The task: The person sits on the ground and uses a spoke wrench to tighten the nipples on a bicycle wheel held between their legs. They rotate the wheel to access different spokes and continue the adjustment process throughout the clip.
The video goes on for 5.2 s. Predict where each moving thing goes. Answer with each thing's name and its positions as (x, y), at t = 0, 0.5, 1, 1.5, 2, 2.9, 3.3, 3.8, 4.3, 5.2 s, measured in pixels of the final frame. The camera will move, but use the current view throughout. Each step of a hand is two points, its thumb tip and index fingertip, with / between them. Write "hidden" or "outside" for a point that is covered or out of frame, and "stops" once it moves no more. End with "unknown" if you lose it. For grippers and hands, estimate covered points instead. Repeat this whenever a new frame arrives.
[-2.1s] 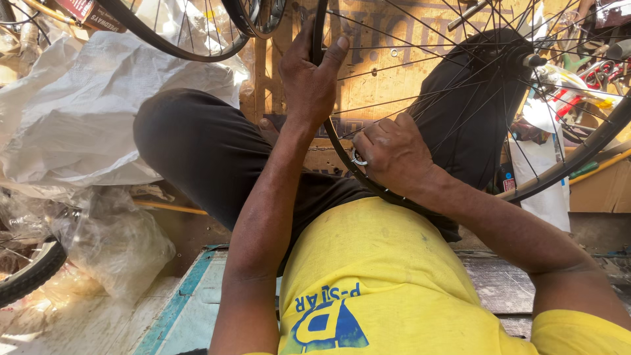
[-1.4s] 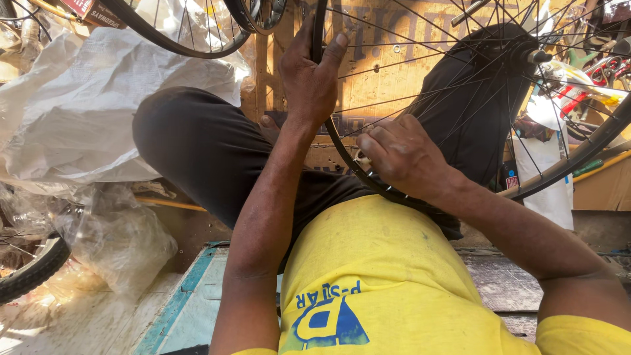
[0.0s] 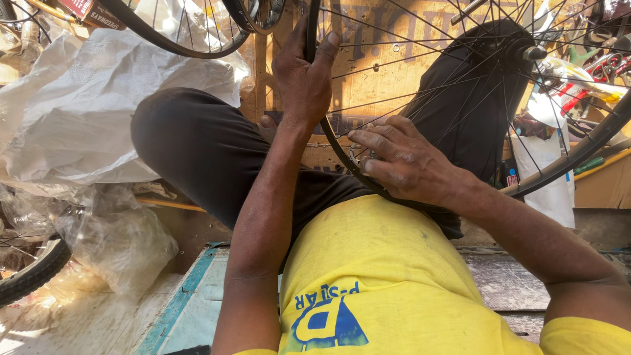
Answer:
round metal spoke wrench: (362, 156) (360, 155) (360, 152) (367, 157) (375, 148) (362, 152) (366, 155) (363, 158) (351, 147) (356, 149)
left hand: (335, 37)/(324, 15) (333, 38)/(320, 12) (341, 32)/(328, 5) (341, 44)/(319, 5) (338, 44)/(318, 5) (341, 48)/(318, 7) (342, 48)/(317, 6) (338, 43)/(318, 12) (327, 36)/(309, 3) (332, 39)/(315, 5)
right hand: (368, 172)/(372, 168) (366, 171)/(355, 145) (370, 148)/(359, 139) (374, 169)/(372, 162) (380, 139)/(373, 129) (362, 158)/(365, 152) (374, 162)/(368, 151) (373, 165)/(365, 159) (361, 148)/(355, 139) (366, 170)/(370, 160)

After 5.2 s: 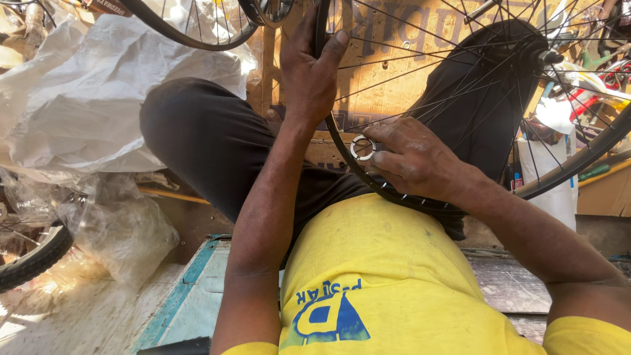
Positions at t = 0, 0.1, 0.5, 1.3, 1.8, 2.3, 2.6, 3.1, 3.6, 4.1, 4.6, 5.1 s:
black spoked bicycle wheel: (513, 53) (516, 51) (514, 52) (518, 55) (517, 55) (517, 57) (517, 54) (520, 52) (519, 52) (518, 47) (488, 32) (481, 16)
round metal spoke wrench: (363, 148) (362, 147) (363, 152) (360, 152) (361, 151) (361, 152) (364, 152) (364, 152) (363, 152) (381, 133) (366, 135) (361, 133)
left hand: (343, 36)/(327, 1) (346, 35)/outside (343, 42)/(323, 6) (339, 43)/(321, 9) (344, 41)/(322, 8) (342, 41)/(323, 6) (346, 42)/(326, 5) (348, 39)/(328, 3) (344, 40)/(327, 6) (340, 37)/outside (317, 29)/outside (301, 36)/(284, 10)
right hand: (372, 170)/(377, 159) (363, 151)/(371, 138) (370, 146)/(362, 133) (368, 156)/(361, 136) (366, 170)/(357, 132) (365, 157)/(361, 137) (371, 167)/(359, 133) (369, 150)/(364, 140) (369, 167)/(354, 137) (383, 147)/(386, 137) (366, 151)/(374, 137) (357, 150)/(365, 132)

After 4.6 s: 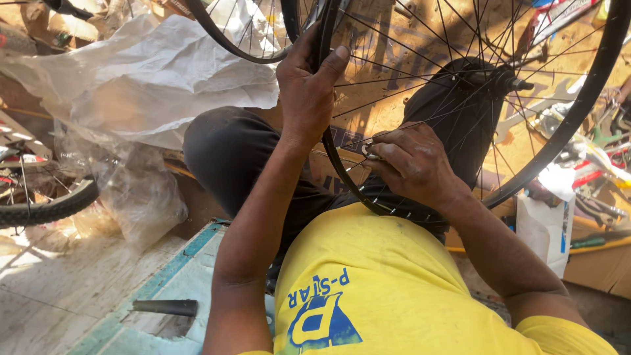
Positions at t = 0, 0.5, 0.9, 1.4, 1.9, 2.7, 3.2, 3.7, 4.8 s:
black spoked bicycle wheel: (488, 79) (484, 65) (478, 66) (476, 68) (492, 70) (493, 74) (490, 75) (495, 76) (495, 74)
round metal spoke wrench: (370, 149) (365, 147) (360, 150) (360, 148) (366, 150) (361, 160) (363, 161) stops
left hand: (345, 49)/(334, 18) (330, 52)/(320, 29) (338, 47)/(319, 14) (344, 53)/(332, 16) (351, 53)/(335, 19) (360, 54)/(341, 8) (361, 54)/(336, 3) (359, 57)/(336, 6) (361, 56)/(344, 11)
right hand: (367, 164)/(376, 151) (360, 162)/(369, 146) (352, 167)/(366, 151) (354, 161)/(366, 149) (370, 157)/(370, 152) (365, 177)/(358, 160) (369, 181)/(364, 145) (366, 166)/(366, 146) (373, 163)/(370, 147)

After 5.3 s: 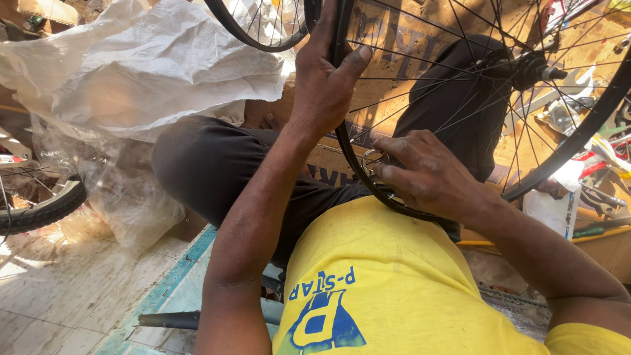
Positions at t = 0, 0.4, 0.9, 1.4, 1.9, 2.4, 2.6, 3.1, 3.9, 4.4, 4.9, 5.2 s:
black spoked bicycle wheel: (516, 69) (520, 64) (517, 69) (518, 63) (516, 68) (516, 72) (511, 74) (543, 85) (536, 79) (528, 74) stops
round metal spoke wrench: (373, 162) (371, 162) (368, 162) (365, 156) (383, 129) (360, 134) (362, 144) (371, 148) (371, 148) (363, 150) stops
left hand: (365, 42)/outside (365, 47)/outside (359, 51)/outside (359, 46)/outside (364, 49)/outside (365, 50)/outside (359, 43)/(343, 0) (388, 51)/(374, 0) (369, 49)/(352, 10) (355, 39)/(342, 19) (360, 42)/(347, 18) (361, 44)/(347, 22)
right hand: (387, 181)/(384, 173) (379, 170)/(376, 149) (377, 183)/(362, 151) (382, 160)/(367, 146) (397, 131)/(388, 120) (368, 141)/(362, 124) (367, 156)/(363, 133) (375, 161)/(374, 141) (369, 164)/(373, 134) (367, 163)/(363, 149) (370, 167)/(369, 157) (371, 155)/(358, 140)

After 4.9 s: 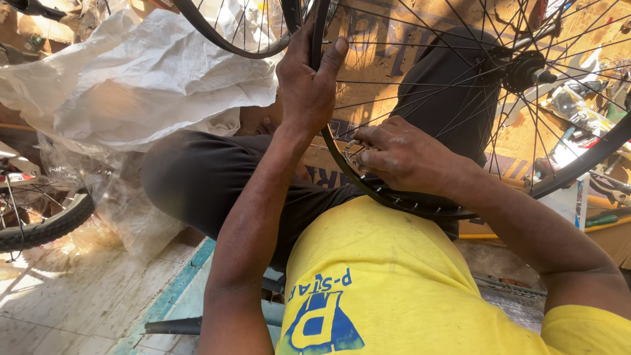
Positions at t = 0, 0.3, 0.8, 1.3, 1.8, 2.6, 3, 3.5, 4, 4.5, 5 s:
black spoked bicycle wheel: (514, 69) (512, 69) (507, 65) (512, 62) (510, 63) (508, 61) (508, 63) (506, 60) (500, 62) stops
round metal spoke wrench: (356, 152) (354, 154) (351, 153) (357, 153) (356, 153) (347, 138) (354, 152) (352, 144) (355, 149) stops
left hand: (343, 46)/(330, 23) (344, 48)/(330, 27) (343, 47)/(327, 29) (341, 43)/(327, 34) (346, 45)/(330, 26) (341, 43)/(327, 27) (342, 46)/(325, 31) (342, 45)/(326, 29) (338, 46)/(326, 35) (341, 45)/(330, 35) (348, 48)/(338, 35)
right hand: (362, 168)/(361, 158) (365, 156)/(351, 142) (352, 160)/(352, 154) (371, 169)/(364, 155) (369, 167)/(348, 141) (371, 144)/(348, 133) (360, 156)/(354, 143) (369, 159)/(361, 148) (365, 169)/(361, 154) (376, 167)/(369, 146) (353, 172)/(362, 147)

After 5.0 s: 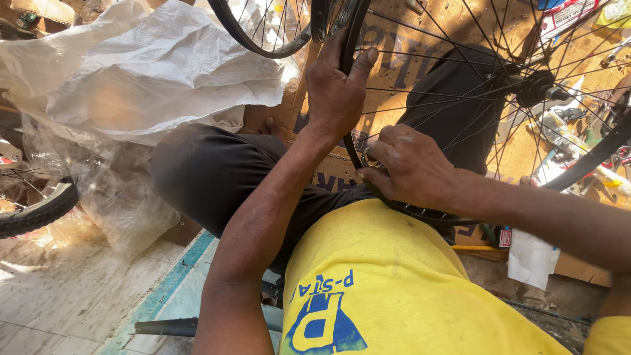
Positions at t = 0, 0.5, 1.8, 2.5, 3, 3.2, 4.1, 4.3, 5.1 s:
black spoked bicycle wheel: (525, 86) (530, 86) (529, 87) (544, 92) (569, 95) (569, 95) (558, 77) (558, 77) (533, 66)
round metal spoke wrench: (369, 155) (372, 152) hidden hidden hidden hidden (359, 115) (372, 108) hidden
left hand: (374, 53)/(363, 39) (379, 50)/(366, 35) (382, 48)/(366, 33) (320, 88)/(315, 89) (307, 92)/(304, 91) (317, 77)/(314, 80) (335, 102)/(360, 79) (353, 90)/(338, 57) (362, 34)/(353, 11)
right hand: (365, 177)/(375, 153) (357, 173)/(368, 135) (356, 140)/(372, 146) (359, 148)/(364, 147) (369, 156)/(376, 151) (370, 151)/(374, 147) (359, 130)/(369, 107) (364, 127)/(378, 111) (401, 145)/(383, 136)

